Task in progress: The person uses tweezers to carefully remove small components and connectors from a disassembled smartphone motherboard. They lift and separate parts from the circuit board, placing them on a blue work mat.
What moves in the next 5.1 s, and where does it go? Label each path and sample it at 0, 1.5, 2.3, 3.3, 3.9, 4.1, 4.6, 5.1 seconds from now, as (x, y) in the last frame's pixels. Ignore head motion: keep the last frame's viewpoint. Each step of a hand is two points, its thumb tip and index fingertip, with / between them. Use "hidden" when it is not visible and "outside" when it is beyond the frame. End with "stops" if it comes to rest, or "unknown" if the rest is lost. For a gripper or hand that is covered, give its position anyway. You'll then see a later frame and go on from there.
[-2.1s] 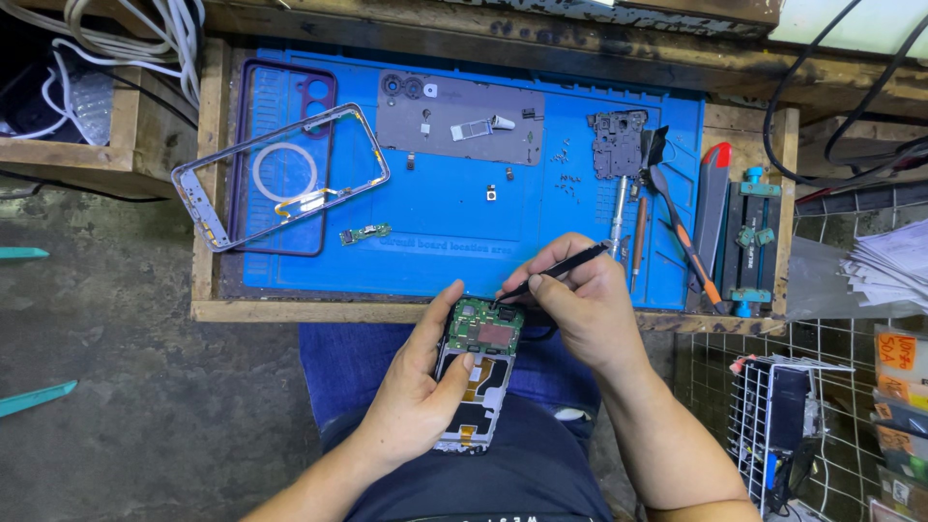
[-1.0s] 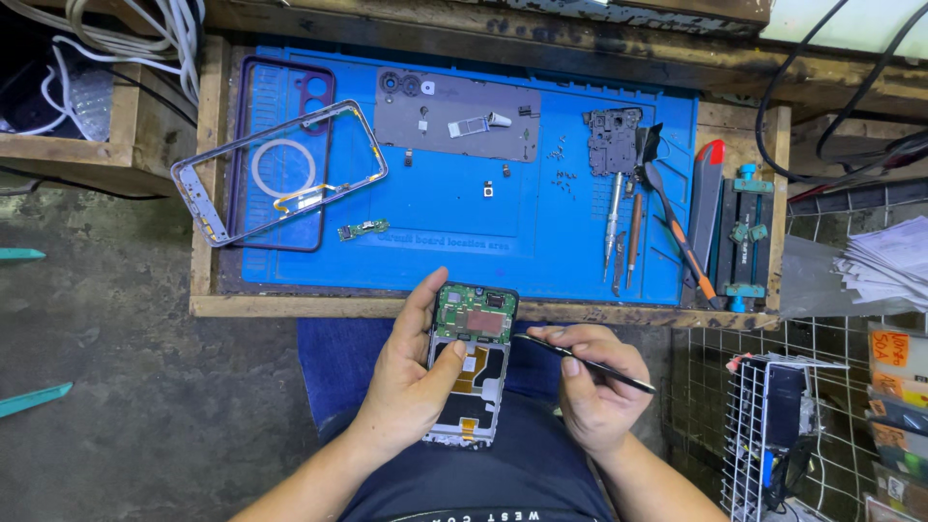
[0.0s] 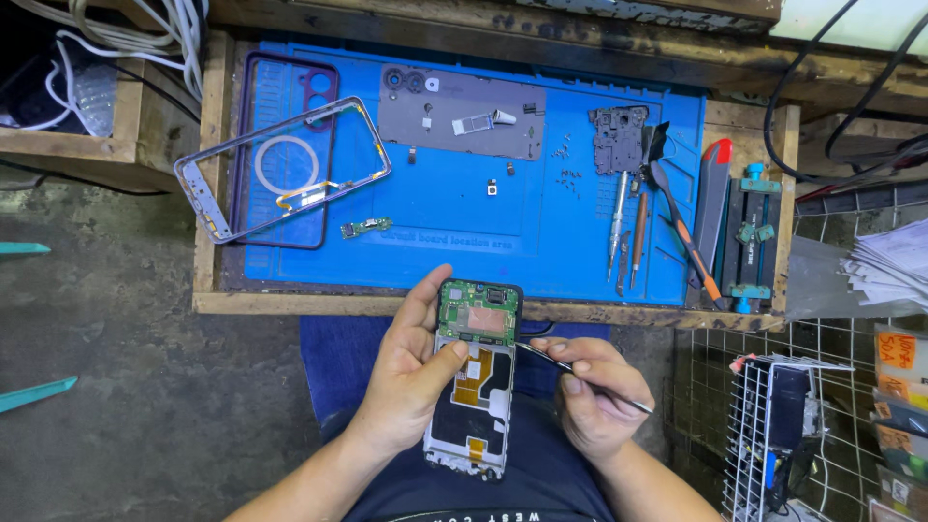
opened smartphone chassis: (473, 377) (479, 358) (478, 361) (473, 280) stops
dark metal tweezers: (584, 377) (545, 383) (587, 351) (579, 305) (580, 302) (581, 302) (576, 306) (571, 304)
green phone motherboard: (478, 312) (470, 301) (474, 308) (505, 226) (514, 228) (515, 229) (520, 232) (521, 237)
left hand: (466, 347)/(453, 269) (467, 336)/(435, 264) (470, 350)/(437, 271) (506, 270)/(481, 171) (512, 265)/(504, 186) (513, 267)/(504, 191) (511, 269)/(497, 222) (512, 272)/(493, 225)
right hand: (569, 379)/(580, 368) (526, 365)/(540, 355) (575, 354)/(583, 334) (557, 304)/(575, 289) (559, 301)/(576, 283) (558, 299)/(575, 284) (553, 302)/(572, 287) (548, 301)/(564, 284)

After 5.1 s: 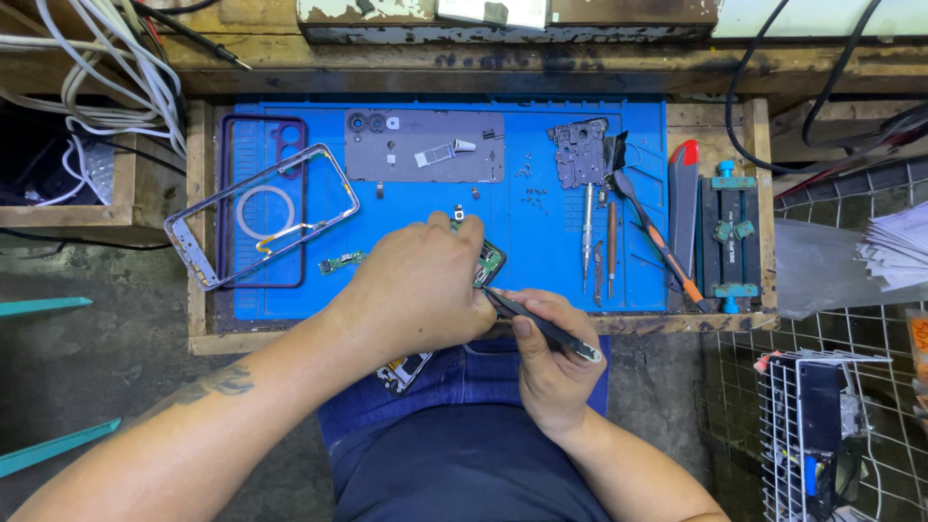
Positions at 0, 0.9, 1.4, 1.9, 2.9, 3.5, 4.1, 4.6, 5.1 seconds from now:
dark metal tweezers: (541, 323) (551, 300) (537, 331) (547, 330) (576, 358) (559, 363) (552, 374) (538, 388) (555, 366)
green phone motherboard: (483, 262) (458, 248) (454, 257) (449, 264) (497, 280) (486, 277) (481, 273) stops
left hand: (477, 298)/(456, 254) (455, 284)/(470, 216) (453, 291)/(464, 218) (455, 292)/(455, 230) (490, 335)/(494, 281) (477, 329)/(485, 265) (487, 342)/(480, 287) (482, 331)/(476, 291) (488, 344)/(479, 290)
right hand: (519, 322)/(532, 304) (541, 305)/(555, 280) (516, 322)/(525, 307) (528, 322)/(544, 309) (558, 353)/(572, 341) (533, 350)/(544, 337) (521, 355)/(536, 346) (514, 365)/(524, 360) (526, 359)/(532, 346)

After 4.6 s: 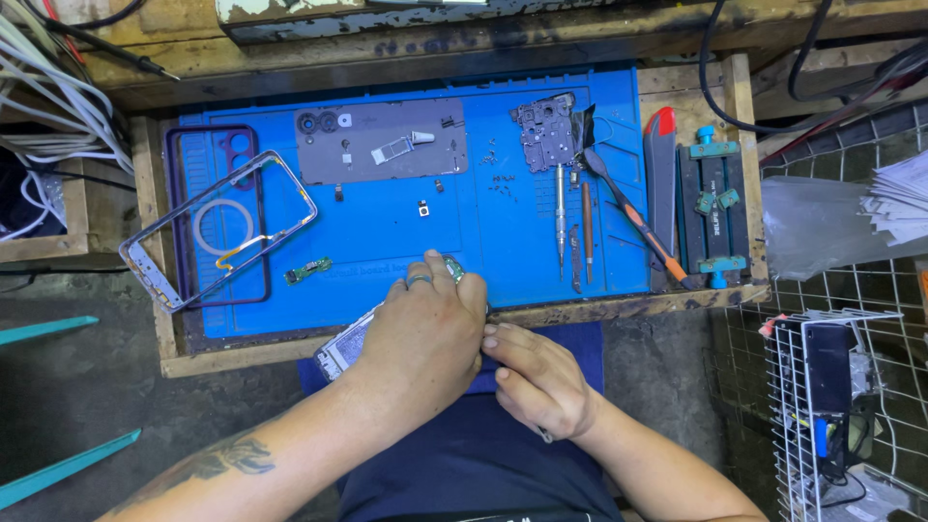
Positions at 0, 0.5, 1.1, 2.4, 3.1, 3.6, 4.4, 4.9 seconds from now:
dark metal tweezers: (521, 394) (538, 370) (506, 393) (497, 384) (556, 377) (546, 362) (546, 355) (552, 348)
green phone motherboard: (457, 273) (455, 272) (456, 273) (456, 275) (467, 293) (464, 294) stops
left hand: (460, 336)/(451, 295) (468, 348)/(453, 293) (465, 341)/(445, 296) (462, 331)/(447, 297) (451, 342)/(448, 288) (448, 338)/(449, 286) (444, 341)/(446, 285) (446, 348)/(450, 294)
right hand: (496, 370)/(502, 368) (509, 362)/(511, 351) (486, 374)/(492, 372) (483, 376)/(481, 366) (535, 366)/(549, 353) (526, 356)/(534, 341) (528, 350)/(534, 337) (534, 349)/(533, 334)

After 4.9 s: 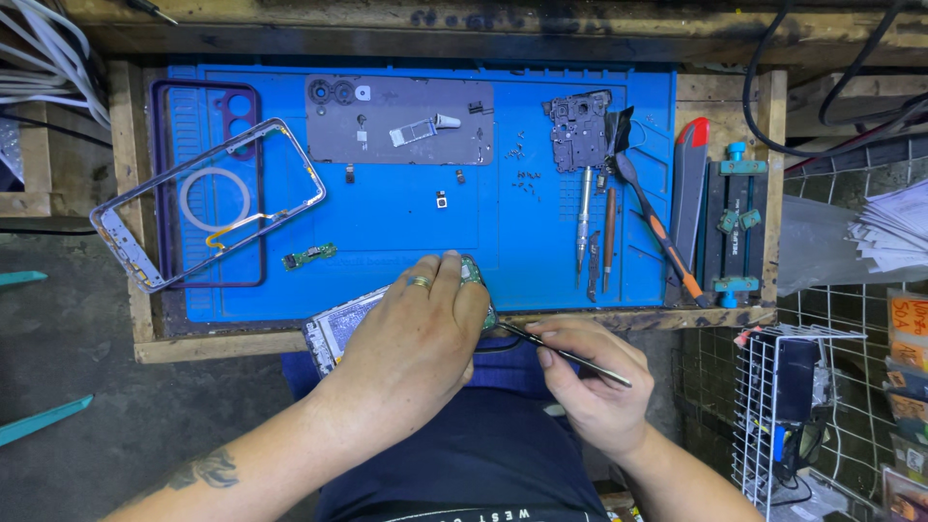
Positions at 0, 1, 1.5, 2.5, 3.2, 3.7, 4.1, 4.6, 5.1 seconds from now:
dark metal tweezers: (566, 354) (553, 337) (559, 329) (557, 363) (564, 348) (565, 363) (549, 380) (534, 401) (520, 400)
right hand: (545, 353)/(547, 338) (531, 345)/(529, 324) (532, 337)/(532, 319) (521, 354)/(535, 337) (538, 351)/(540, 333) (537, 359)/(543, 345) (524, 371)/(530, 361) (522, 383)/(518, 364) (513, 385)/(512, 381)

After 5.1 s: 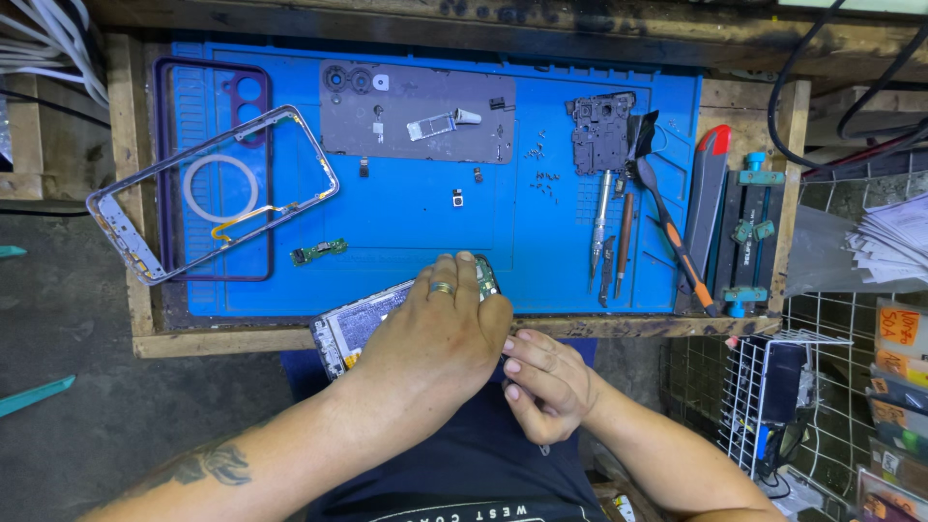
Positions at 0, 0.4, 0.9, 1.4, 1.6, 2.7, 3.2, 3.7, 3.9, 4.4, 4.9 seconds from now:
dark metal tweezers: (523, 397) (526, 397) (536, 394) (528, 393) (530, 393) (530, 394) (531, 392) (685, 360) (650, 287) (584, 273) hidden
green phone motherboard: (486, 280) (485, 277) (484, 276) (484, 275) (485, 275) (485, 276) (491, 285) (481, 300) (471, 294) (446, 280) (450, 291)
left hand: (470, 337)/(475, 291) (467, 338)/(471, 301) (476, 331)/(475, 294) (472, 332)/(474, 293) (472, 334)/(474, 293) (481, 332)/(475, 298) (482, 354)/(479, 302) (479, 350)/(470, 310) (462, 301)/(451, 279) (403, 271)/(427, 276) (403, 279)/(428, 281)
right hand: (515, 380)/(517, 378) (516, 380)/(517, 371) (516, 373)/(525, 371) (511, 374)/(517, 383) (511, 373)/(518, 381) (510, 370)/(519, 375) (513, 368)/(523, 374) (651, 344)/(671, 332) (612, 288)/(654, 245) (567, 287)/(580, 238) (531, 308)/(529, 262)

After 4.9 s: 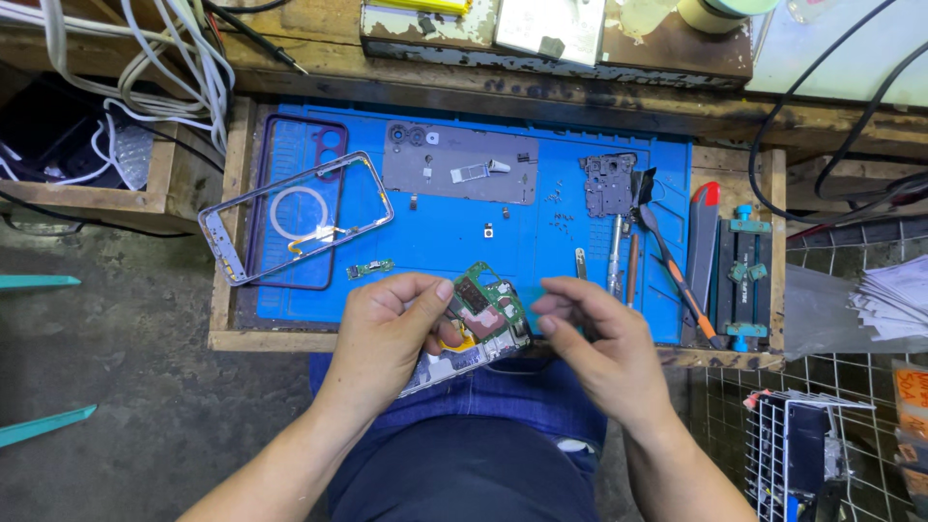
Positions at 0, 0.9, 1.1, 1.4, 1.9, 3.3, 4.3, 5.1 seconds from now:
green phone motherboard: (481, 302) (479, 295) (477, 299) (476, 298) (477, 296) (481, 305) (468, 295) (446, 281)
left hand: (446, 287)/(463, 295) (447, 296)/(455, 300) (444, 295)/(453, 302) (444, 298)/(453, 302) (455, 316)/(456, 309) (450, 348)/(452, 316) (464, 306)/(457, 299) (432, 299)/(435, 288)
right hand: (546, 323)/(544, 286) (511, 307)/(503, 274) (513, 304)/(503, 275) (511, 303)/(502, 274) (509, 301)/(501, 281) (508, 307)/(510, 258) (487, 303)/(493, 280) (529, 283)/(503, 258)

